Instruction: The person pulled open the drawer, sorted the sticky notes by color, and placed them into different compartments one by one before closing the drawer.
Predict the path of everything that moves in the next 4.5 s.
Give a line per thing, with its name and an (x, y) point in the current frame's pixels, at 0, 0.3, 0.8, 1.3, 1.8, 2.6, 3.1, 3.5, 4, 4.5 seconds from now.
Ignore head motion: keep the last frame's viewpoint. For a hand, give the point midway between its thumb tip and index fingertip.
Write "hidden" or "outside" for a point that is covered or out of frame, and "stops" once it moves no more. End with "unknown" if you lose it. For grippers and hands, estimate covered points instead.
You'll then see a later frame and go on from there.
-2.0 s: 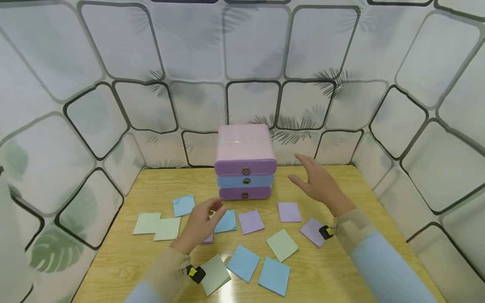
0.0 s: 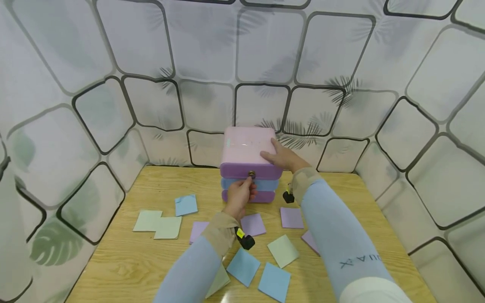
purple drawer: (251, 171) (251, 171) (251, 170) (251, 170) (251, 172) (252, 177) (253, 183) stops
left hand: (253, 180) (252, 180) (255, 178) (252, 178) (251, 179) (251, 192) (253, 203) (254, 208) stops

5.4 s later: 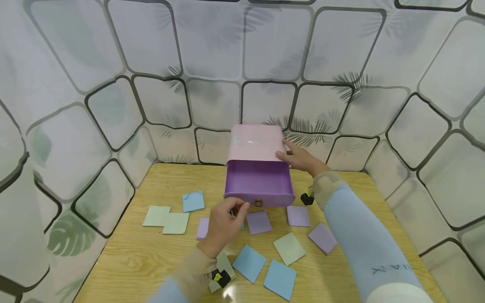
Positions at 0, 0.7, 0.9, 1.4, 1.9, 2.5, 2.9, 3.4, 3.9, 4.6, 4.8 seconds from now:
purple sticky note pad: (298, 216) (298, 216) (298, 216) (298, 216) (298, 216) (298, 216) (298, 216) (299, 215) (303, 203) (315, 165) (311, 157)
left hand: (247, 206) (236, 192) stops
right hand: (279, 146) (300, 166) (303, 178) (305, 203) (303, 211) (303, 213) (304, 213) (305, 206) (309, 193) (326, 156) (322, 148)

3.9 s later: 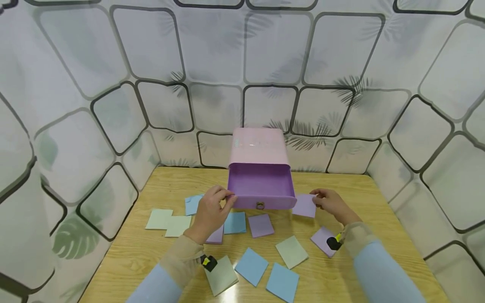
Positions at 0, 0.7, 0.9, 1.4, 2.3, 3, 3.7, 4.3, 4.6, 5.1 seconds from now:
purple sticky note pad: (305, 205) (316, 168) (312, 159) (293, 161) (268, 178) (261, 187) (261, 190) stops
right hand: (311, 196) (327, 159) (323, 151) (305, 152) (275, 166) (266, 178) (266, 185) stops

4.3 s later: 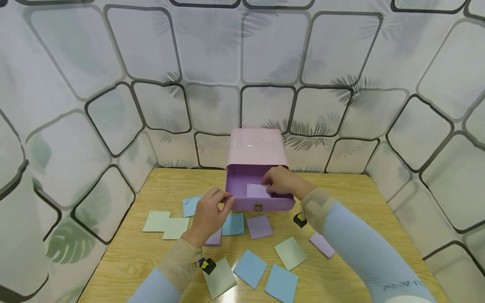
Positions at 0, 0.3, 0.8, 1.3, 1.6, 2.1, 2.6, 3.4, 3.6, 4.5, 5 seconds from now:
right hand: (264, 187) (263, 187) (261, 189) (261, 189) (261, 189) (277, 175) (311, 189) (325, 227) (327, 230) (326, 239) (326, 239)

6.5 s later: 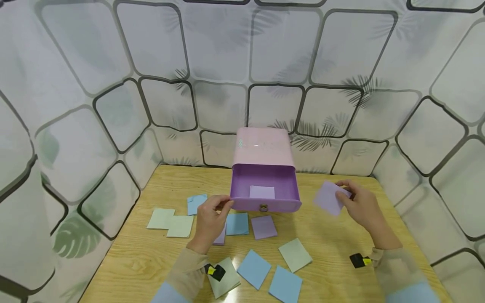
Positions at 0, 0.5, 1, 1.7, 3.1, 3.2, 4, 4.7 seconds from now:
purple sticky note pad: (332, 198) (317, 177) (290, 171) (268, 180) (262, 191) stops
right hand: (335, 188) (322, 168) (294, 161) (269, 169) (262, 185) stops

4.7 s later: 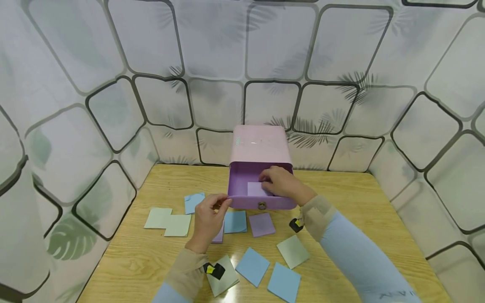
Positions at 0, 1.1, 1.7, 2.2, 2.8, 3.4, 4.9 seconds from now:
purple sticky note pad: (262, 224) (262, 224) (262, 224) (263, 225) (262, 225) (262, 224) (283, 216)
right hand: (260, 181) (261, 246) (273, 224) (265, 213) (264, 214) (266, 214) (288, 204)

